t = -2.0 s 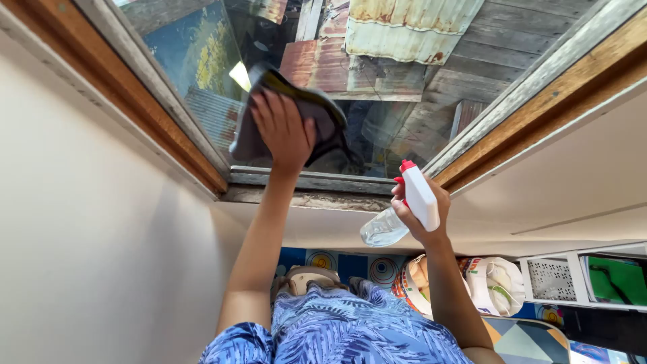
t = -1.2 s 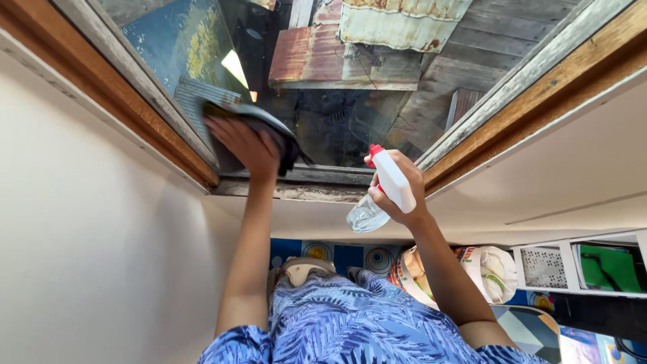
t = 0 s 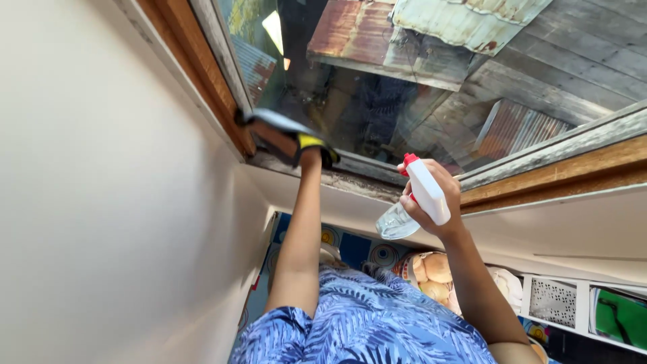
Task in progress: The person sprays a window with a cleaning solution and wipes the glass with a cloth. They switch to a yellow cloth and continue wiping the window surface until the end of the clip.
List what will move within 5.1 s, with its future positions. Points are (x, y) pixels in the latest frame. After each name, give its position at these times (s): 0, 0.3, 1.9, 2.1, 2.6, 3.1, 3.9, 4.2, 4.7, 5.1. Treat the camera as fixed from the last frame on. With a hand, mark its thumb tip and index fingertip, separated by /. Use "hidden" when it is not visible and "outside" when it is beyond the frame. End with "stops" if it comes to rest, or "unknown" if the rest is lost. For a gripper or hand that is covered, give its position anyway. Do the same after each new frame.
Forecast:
dark gray and yellow cloth: (287, 139) (291, 159) (315, 144) (327, 110) (320, 147) (303, 102) (270, 61) (276, 61) (363, 126) (331, 64)
clear spray bottle with white and red head: (414, 200) (414, 204) (428, 212) (423, 204) (424, 199) (414, 193) (409, 189) (414, 186) (452, 191) (457, 190)
left hand: (286, 119)/(275, 106) (271, 151)/(279, 141) (285, 140)/(286, 145) (297, 105)/(297, 103) (291, 149)/(295, 153) (322, 93)/(277, 81) (301, 67)/(271, 36) (314, 70)/(286, 28) (392, 132)/(387, 113) (372, 87)/(355, 51)
right hand: (397, 195)/(400, 175) (398, 199)/(402, 176) (411, 204)/(417, 182) (410, 197)/(414, 174) (408, 191)/(413, 170) (400, 184)/(405, 159) (397, 175)/(398, 159) (401, 178)/(406, 153) (435, 181)/(446, 157) (442, 181)/(453, 157)

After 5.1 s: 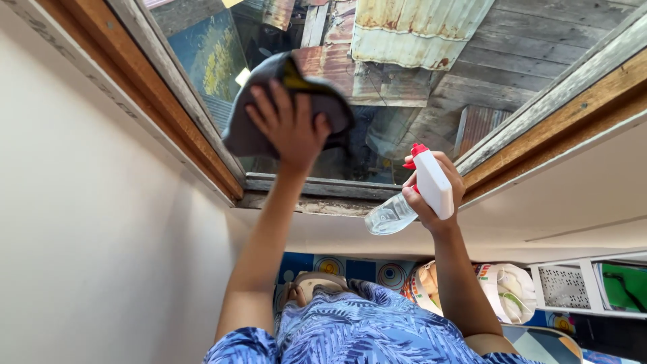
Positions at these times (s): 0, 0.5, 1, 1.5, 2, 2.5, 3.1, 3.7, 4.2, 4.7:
dark gray and yellow cloth: (287, 107) (265, 129) (302, 142) (225, 55) (199, 61) (238, 138) (215, 92) (195, 55) (231, 118) (248, 135)
clear spray bottle with white and red head: (417, 194) (393, 188) (395, 189) (373, 183) (356, 172) (353, 183) (345, 190) (350, 192) (355, 192) (366, 193)
left hand: (326, 119)/(306, 93) (302, 135)/(286, 115) (337, 144)/(328, 126) (272, 64)/(237, 14) (239, 64)/(182, 16) (267, 137)/(235, 111) (245, 92)/(206, 56) (220, 51)/(161, 11) (261, 117)/(225, 89) (276, 132)/(245, 110)
right hand: (401, 189)/(406, 166) (377, 182)/(381, 161) (386, 179)/(397, 151) (359, 172)/(370, 137) (339, 166)/(343, 126) (338, 178)/(339, 140) (329, 183)/(333, 146) (334, 187)/(339, 148) (338, 186)/(341, 153) (351, 186)/(358, 149)

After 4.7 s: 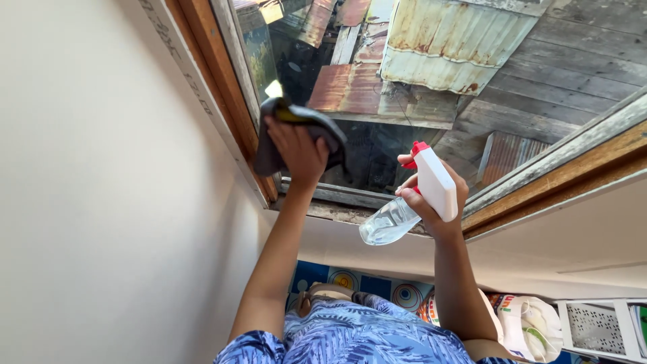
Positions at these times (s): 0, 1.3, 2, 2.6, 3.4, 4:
dark gray and yellow cloth: (298, 138) (347, 138) (367, 131) (382, 120) (400, 132) (420, 117)
clear spray bottle with white and red head: (414, 198) (459, 201) (469, 206) (481, 197) (509, 189) (516, 194)
left hand: (325, 137)/(297, 115) (377, 143)/(357, 119) (400, 140)/(380, 114) (416, 135)/(406, 104) (429, 149)/(437, 119) (452, 133)/(460, 100)
right hand: (400, 190)/(409, 156) (448, 184)/(455, 159) (459, 189)/(471, 161) (466, 180)/(479, 153) (502, 173)/(515, 142) (511, 176)/(528, 145)

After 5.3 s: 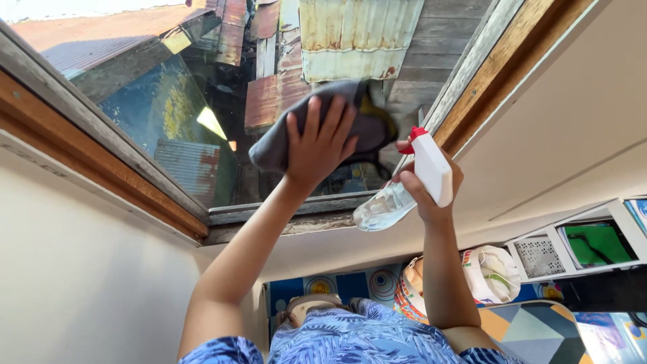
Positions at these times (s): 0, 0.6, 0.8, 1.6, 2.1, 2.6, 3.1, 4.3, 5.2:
dark gray and yellow cloth: (323, 126) (342, 99) (315, 137) (327, 114) (387, 99) (403, 57) (388, 105) (397, 115) (349, 164)
clear spray bottle with white and red head: (410, 186) (415, 188) (408, 193) (415, 195) (425, 199) (427, 199) (433, 196) (425, 196) (415, 191)
left hand: (357, 136)/(352, 104) (377, 113)/(373, 74) (350, 146)/(346, 115) (360, 125)/(362, 89) (418, 103)/(437, 74) (447, 72)/(458, 19) (420, 117)/(439, 84) (425, 116)/(449, 91) (372, 165)/(391, 147)
right hand: (400, 173)/(407, 142) (406, 176)/(417, 145) (400, 177)/(410, 143) (407, 178)/(417, 152) (425, 178)/(440, 150) (427, 179)/(441, 152) (429, 176)/(441, 160) (421, 178)/(431, 159) (413, 167)/(428, 145)

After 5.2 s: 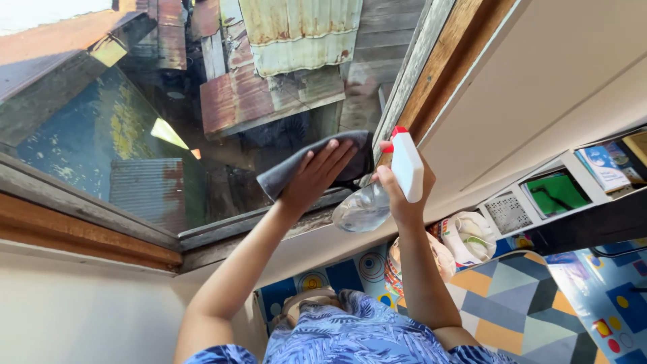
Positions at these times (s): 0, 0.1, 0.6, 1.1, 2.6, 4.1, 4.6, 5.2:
dark gray and yellow cloth: (316, 167) (321, 147) (337, 169) (298, 150) (218, 195) (108, 186) (135, 206) (217, 225)
clear spray bottle with white and red head: (386, 186) (393, 185) (397, 184) (386, 189) (302, 208) (225, 240) (250, 227) (272, 224)
left hand: (339, 164)/(355, 143) (346, 147)/(364, 124) (352, 167)/(372, 149) (330, 154)/(337, 129) (246, 189)/(226, 179) (147, 185)/(90, 167) (158, 198)/(127, 188) (243, 213)/(220, 210)
right hand: (381, 162)/(393, 138) (387, 162)/(400, 137) (393, 163)/(406, 140) (379, 166)/(390, 142) (283, 205)/(278, 180) (205, 240)/(200, 211) (230, 227)/(220, 202) (253, 223)/(244, 202)

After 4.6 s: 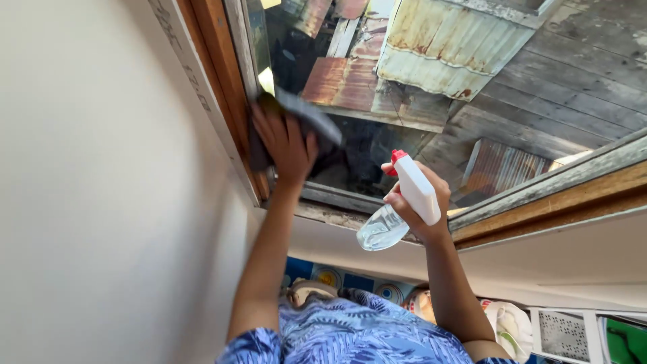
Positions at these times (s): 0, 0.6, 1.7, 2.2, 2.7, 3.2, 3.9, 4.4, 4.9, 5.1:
dark gray and yellow cloth: (291, 133) (323, 185) (330, 117) (310, 127) (333, 172) (367, 119) (368, 99) (322, 86) (330, 134) (341, 90)
clear spray bottle with white and red head: (402, 204) (419, 212) (419, 206) (430, 207) (448, 215) (458, 220) (469, 223) (469, 222) (453, 222) (455, 220)
left hand: (313, 137)/(292, 116) (350, 187)/(332, 174) (365, 135)/(340, 105) (347, 136)/(317, 108) (362, 178)/(349, 170) (400, 137)/(378, 101) (395, 113)/(367, 77) (369, 105)/(328, 56) (365, 149)/(349, 119) (380, 99)/(338, 56)
right hand: (385, 194)/(387, 168) (403, 202)/(403, 179) (406, 194)/(414, 168) (421, 196)/(432, 169) (439, 201)/(449, 175) (451, 208)/(462, 180) (458, 211)/(467, 185) (457, 210)/(464, 183) (445, 210)/(455, 181) (450, 209)/(463, 181)

